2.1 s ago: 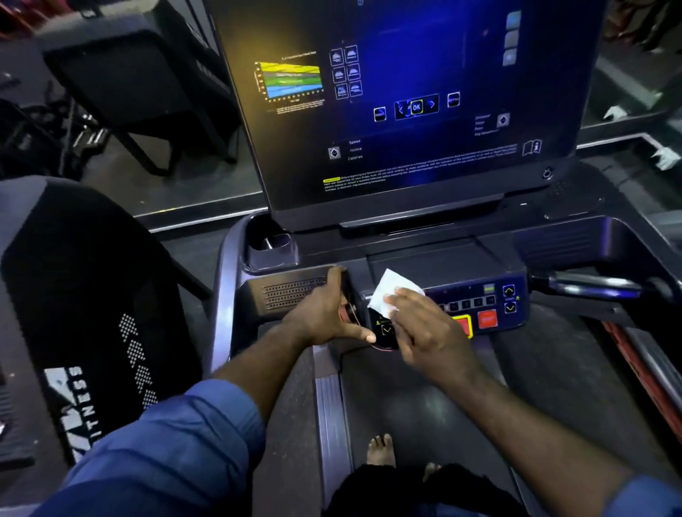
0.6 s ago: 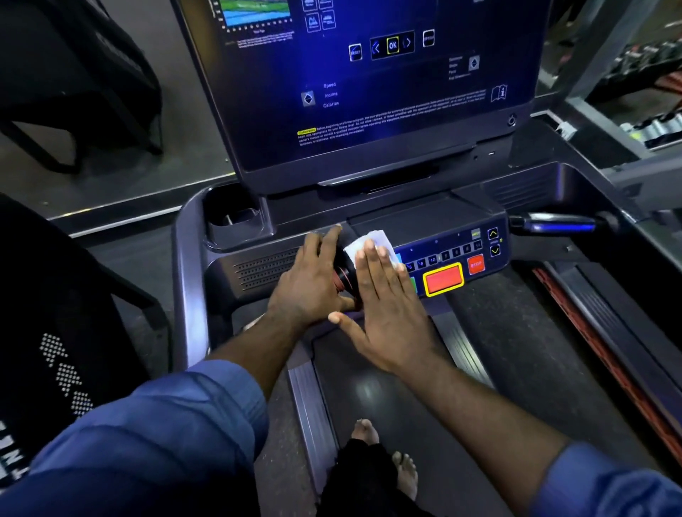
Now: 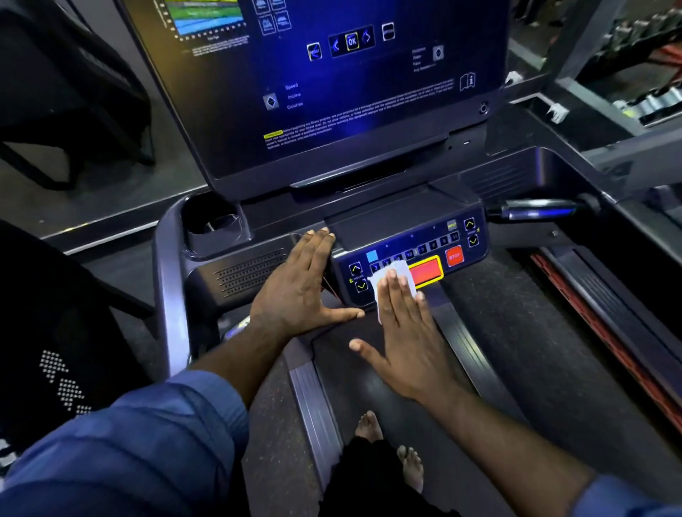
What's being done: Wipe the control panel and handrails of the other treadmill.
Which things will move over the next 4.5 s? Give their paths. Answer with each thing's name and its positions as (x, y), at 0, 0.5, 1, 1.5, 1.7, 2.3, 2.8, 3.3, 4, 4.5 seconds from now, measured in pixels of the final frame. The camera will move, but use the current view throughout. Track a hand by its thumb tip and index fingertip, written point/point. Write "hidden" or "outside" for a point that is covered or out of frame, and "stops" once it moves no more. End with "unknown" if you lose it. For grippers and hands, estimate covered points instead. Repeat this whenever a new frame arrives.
white cleaning wipe: (391, 279) (382, 253) (446, 230) (411, 254) (468, 217) (460, 262) (488, 234) (457, 227) (464, 215) (435, 186)
left hand: (360, 312)/(327, 232) (356, 308)/(328, 232) (390, 235)/(375, 221) (405, 223)/(396, 201) (417, 251)/(396, 205) (419, 283)/(400, 210) (419, 280)/(402, 213) (402, 213)/(391, 214) (381, 193)/(382, 212) (386, 203)/(380, 217)
right hand: (352, 332)/(387, 273) (332, 307)/(375, 255) (387, 272)/(426, 231) (392, 315)/(405, 256) (422, 259)/(463, 214) (433, 304)/(465, 256) (453, 251)/(488, 223) (409, 252)/(452, 221) (401, 262)/(439, 216) (417, 197)/(428, 192)

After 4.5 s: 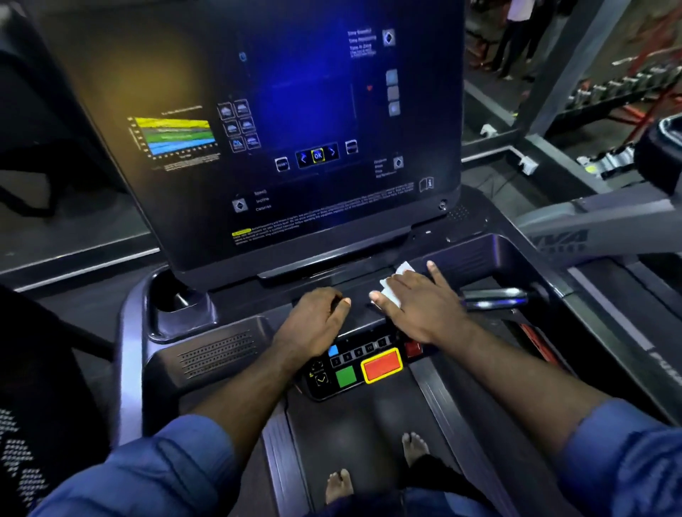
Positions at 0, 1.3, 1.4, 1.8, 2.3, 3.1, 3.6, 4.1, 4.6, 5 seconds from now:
white cleaning wipe: (396, 280) outside outside outside outside outside outside outside outside outside
left hand: (348, 299)/(344, 305) outside outside outside outside outside/(59, 6) outside outside outside outside
right hand: (377, 296)/(391, 280) outside outside outside outside outside outside outside outside outside

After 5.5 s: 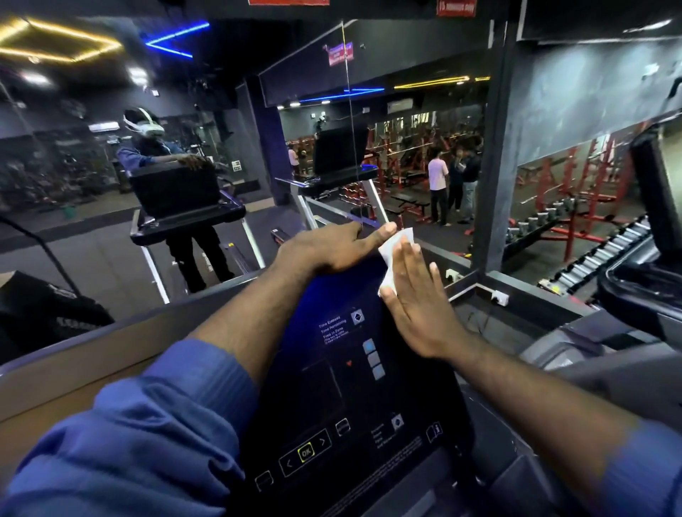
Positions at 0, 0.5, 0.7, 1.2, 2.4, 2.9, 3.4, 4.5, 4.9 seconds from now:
white cleaning wipe: (395, 256) (396, 252) (399, 258) (410, 290) (448, 410) (447, 461) (444, 460) outside outside
left hand: (395, 223)/(360, 242) (383, 245)/(354, 237) (384, 253)/(352, 233) (384, 258)/(367, 222) (403, 408)/(380, 358) (410, 427)/(385, 376) (379, 511)/(346, 467) outside outside
right hand: (386, 282)/(398, 239) (388, 287)/(394, 243) (391, 297)/(399, 253) (408, 335)/(415, 291) (456, 446)/(452, 398) (478, 501)/(440, 458) (479, 504)/(433, 469) outside outside

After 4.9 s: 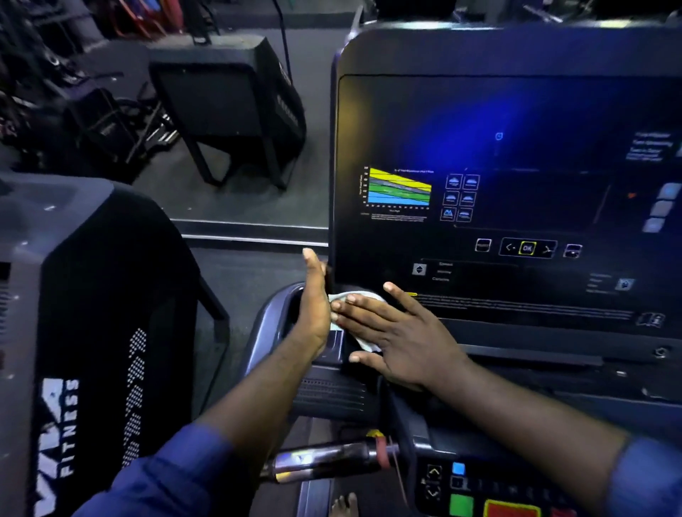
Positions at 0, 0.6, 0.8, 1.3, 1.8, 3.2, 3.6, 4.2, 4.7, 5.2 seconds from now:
white cleaning wipe: (357, 313) (351, 227) (354, 178) (366, 89) (414, 96) outside outside outside (647, 303) outside
left hand: (309, 252)/(357, 263) (302, 182)/(351, 202) (305, 140)/(372, 163) outside/(415, 14) (455, 16)/(398, 58) outside/(668, 44) outside outside (613, 251)/(658, 174) (582, 259)/(610, 187)
right hand: (356, 350)/(341, 306) (342, 267)/(343, 222) (349, 218)/(349, 167) (344, 134)/(351, 76) (403, 134)/(416, 75) outside outside outside (626, 327)/(671, 298) (634, 320)/outside

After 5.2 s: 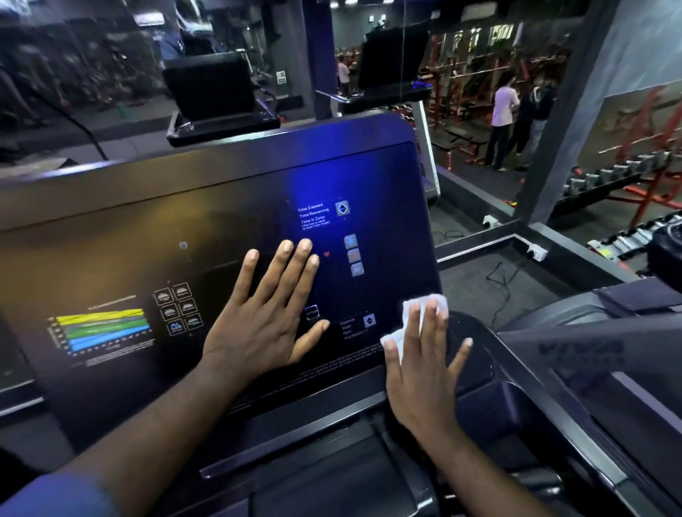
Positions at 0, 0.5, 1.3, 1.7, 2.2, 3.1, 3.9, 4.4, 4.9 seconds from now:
white cleaning wipe: (419, 321) (374, 303) (302, 274) (279, 252) (269, 224) (60, 255) (117, 353) (141, 406) (228, 401)
left hand: (319, 317)/(302, 254) (300, 318)/(288, 257) (248, 341)/(204, 260) (229, 333)/(198, 260) (179, 306)/(143, 239) outside outside/(55, 305) (47, 347)/(46, 327) (158, 387)/(129, 334)
right hand: (394, 345)/(422, 309) (336, 340)/(352, 294) (292, 315)/(304, 263) (275, 293)/(286, 240) (254, 258)/(268, 205) (70, 307)/(45, 253) (138, 379)/(125, 326) (142, 447)/(126, 397) (231, 424)/(244, 374)

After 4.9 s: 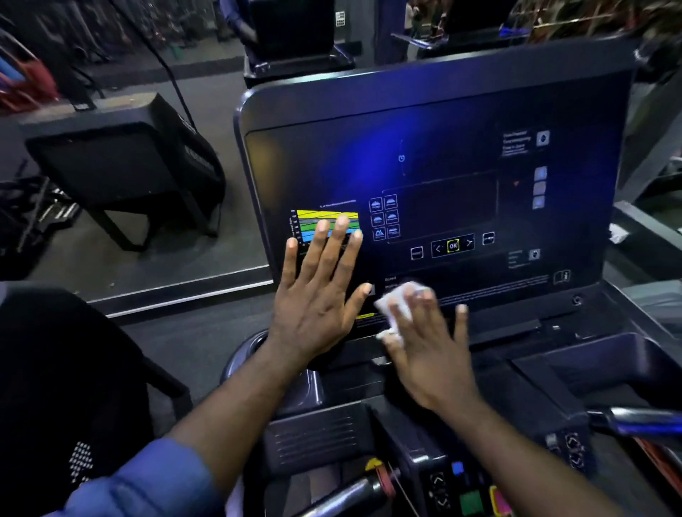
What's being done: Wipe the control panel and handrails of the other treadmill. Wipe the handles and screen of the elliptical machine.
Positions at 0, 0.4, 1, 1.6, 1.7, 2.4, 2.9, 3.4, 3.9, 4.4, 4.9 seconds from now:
white cleaning wipe: (401, 307) (432, 279) (512, 155) (553, 149) (554, 183) (555, 196) (558, 246) (444, 316) (478, 390) outside outside
left hand: (365, 282)/(352, 232) (386, 230)/(379, 168) (396, 211)/(370, 146) (395, 221)/(379, 155) (397, 223)/(380, 156) (405, 238)/(384, 173) (436, 281)/(416, 222) (453, 295)/(422, 237) (450, 442)/(410, 396) outside/(440, 511) outside
right hand: (403, 326)/(416, 286) (430, 294)/(443, 251) (476, 194)/(510, 148) (510, 182)/(550, 141) (509, 205)/(557, 172) (512, 226)/(546, 188) (546, 272)/(558, 237) (450, 346)/(436, 315) (495, 403)/(484, 406) outside outside

